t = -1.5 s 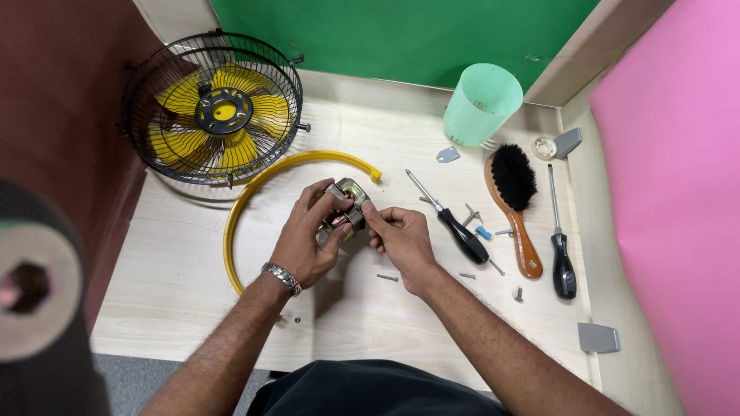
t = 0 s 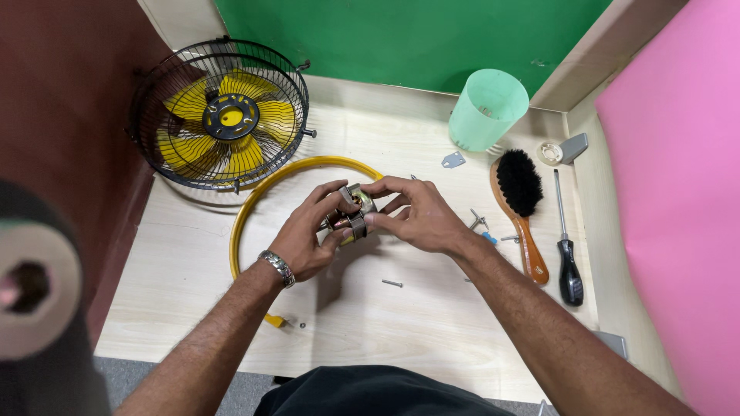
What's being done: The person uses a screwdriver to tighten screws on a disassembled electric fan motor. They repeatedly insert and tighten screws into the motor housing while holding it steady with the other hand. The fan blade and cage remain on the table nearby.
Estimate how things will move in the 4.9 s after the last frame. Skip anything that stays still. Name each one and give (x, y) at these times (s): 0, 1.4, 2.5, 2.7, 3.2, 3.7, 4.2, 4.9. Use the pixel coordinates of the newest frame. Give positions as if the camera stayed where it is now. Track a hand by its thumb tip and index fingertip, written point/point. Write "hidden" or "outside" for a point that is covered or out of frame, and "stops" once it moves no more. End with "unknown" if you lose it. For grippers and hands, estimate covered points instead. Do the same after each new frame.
black-handled Phillips screwdriver: (456, 224) (456, 224) (456, 224) (456, 224) (456, 224) (456, 224) (454, 222) (425, 245)
left hand: (347, 233)/(350, 214) (347, 232)/(350, 211) (347, 233)/(352, 212) (347, 232)/(352, 211) (347, 232)/(350, 212) (353, 235)/(351, 210) (364, 246)/(350, 199) (368, 236)/(352, 201)
right hand: (369, 216)/(361, 192) (368, 216)/(363, 192) (370, 223)/(362, 193) (372, 223)/(364, 196) (368, 220)/(363, 194) (378, 199)/(373, 195) (458, 255)/(472, 233) (440, 273)/(431, 261)

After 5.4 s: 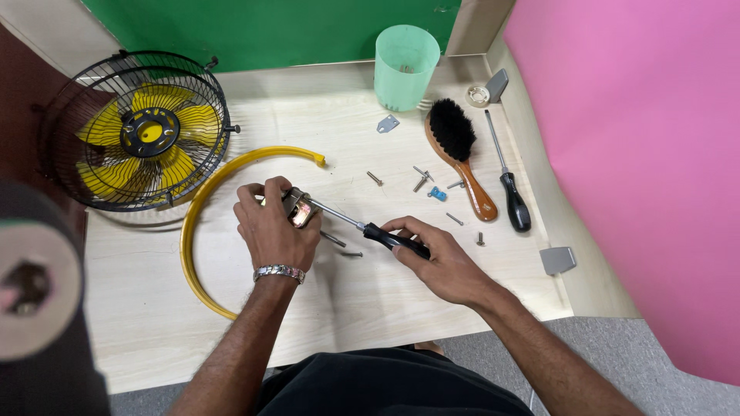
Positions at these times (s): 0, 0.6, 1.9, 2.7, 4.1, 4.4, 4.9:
metal fan motor: (295, 208) (278, 206) (285, 209) (284, 209) (277, 204) (275, 200) (271, 200)
black-handled Phillips screwdriver: (371, 231) (353, 231) (354, 237) (350, 243) (341, 239) (346, 228) (345, 226)
left hand: (317, 220)/(289, 188) (307, 215)/(271, 187) (308, 220)/(281, 190) (306, 220)/(281, 189) (301, 217)/(273, 185) (305, 213)/(256, 175) (305, 214)/(256, 182)
right hand: (395, 254)/(384, 236) (375, 250)/(367, 237) (357, 249)/(368, 262) (358, 240)/(355, 269) (349, 232)/(345, 253) (344, 241)/(354, 244) (351, 229)/(349, 249)

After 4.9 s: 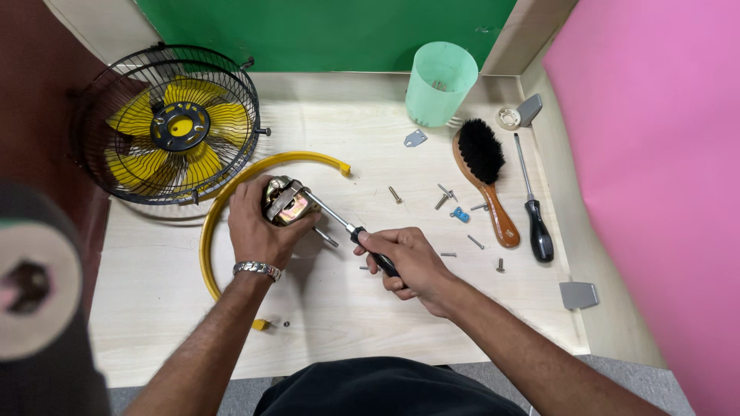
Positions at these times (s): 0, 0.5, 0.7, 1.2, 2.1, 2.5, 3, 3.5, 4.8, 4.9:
metal fan motor: (287, 202) (287, 206) (287, 206) (288, 207) (292, 212) (291, 213) (292, 213) (300, 209) (314, 217) (315, 218)
black-handled Phillips screwdriver: (358, 236) (357, 241) (361, 235) (363, 236) (402, 229) stops
steel bolt: (449, 193) (449, 193) (449, 193) (449, 193) (449, 193) (449, 193) (444, 181) (440, 170) (339, 214) (336, 215)
steel bolt: (442, 201) (442, 201) (442, 201) (442, 201) (442, 201) (442, 201) (441, 202) (435, 194) (451, 234) (451, 234)
left hand: (319, 219)/(273, 183) (318, 221)/(272, 187) (319, 220)/(272, 187) (322, 221)/(272, 185) (322, 231)/(272, 181) (309, 244)/(260, 205) (310, 244)/(262, 207) (313, 235)/(273, 191) (328, 248)/(303, 192) (329, 249)/(306, 192)
right hand: (364, 240)/(360, 259) (359, 249)/(367, 261) (363, 251)/(372, 256) (372, 234)/(372, 258) (402, 248)/(413, 255) (403, 244)/(420, 234) (442, 188)/(447, 189) (430, 167)/(432, 168) (340, 221)/(344, 216) (338, 221)/(341, 216)

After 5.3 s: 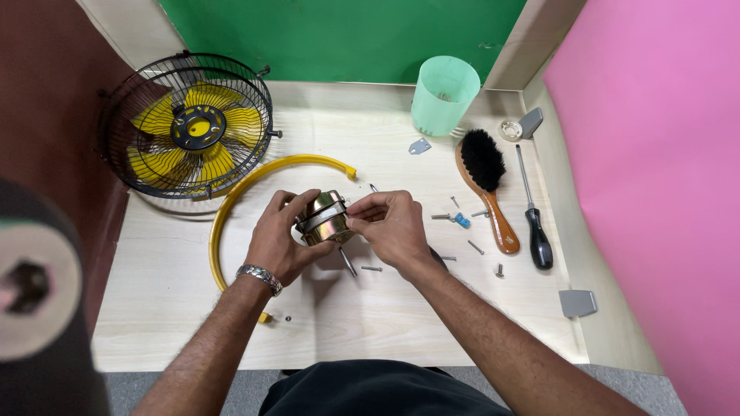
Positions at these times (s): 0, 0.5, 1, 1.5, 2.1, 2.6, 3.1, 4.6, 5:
small metal nut: hidden hidden hidden (451, 218) (451, 218) (452, 215) (376, 204) (350, 216) (351, 214)
left hand: (334, 251)/(318, 193) (332, 255)/(325, 194) (327, 253)/(327, 189) (348, 249)/(334, 191) (348, 248)/(331, 191) (348, 250)/(331, 192) (340, 236)/(330, 190) (343, 240)/(337, 194) (344, 240)/(338, 195)
right hand: (350, 223)/(350, 214) (344, 219)/(346, 214) (409, 214)/(413, 213) (463, 227)/(466, 216) (465, 230)/(470, 220) (451, 219)/(455, 220) (379, 206)/(379, 198) (350, 217)/(354, 219) (351, 214)/(352, 218)

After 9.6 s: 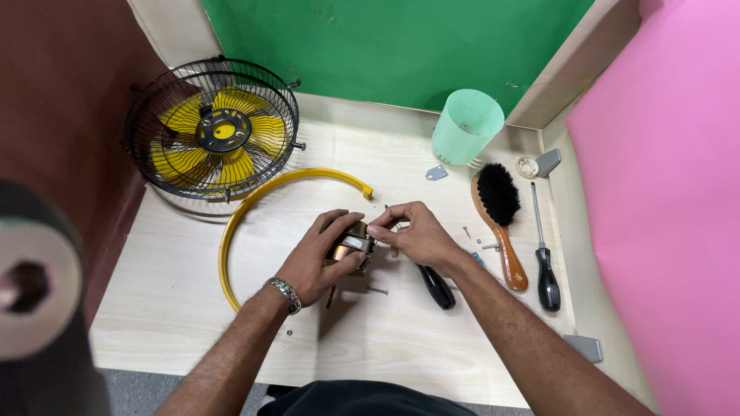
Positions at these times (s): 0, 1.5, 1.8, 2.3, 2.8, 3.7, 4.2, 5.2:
metal fan motor: (351, 245) (355, 240) (356, 238) (355, 236) (327, 231) stops
black-handled Phillips screwdriver: (420, 259) (420, 259) (420, 259) (419, 246) (397, 243) (393, 260) stops
left hand: (364, 259)/(361, 216) (369, 252)/(353, 213) (374, 251)/(348, 213) (370, 260)/(355, 214) (341, 249)/(320, 206) (341, 246)/(325, 209) stops
right hand: (367, 230)/(374, 238) (383, 213)/(366, 234) (403, 208)/(380, 231) (415, 261)/(427, 250) (399, 254)/(398, 245) (394, 272)/(391, 263) (395, 271)/(393, 262) (399, 265)/(395, 258)

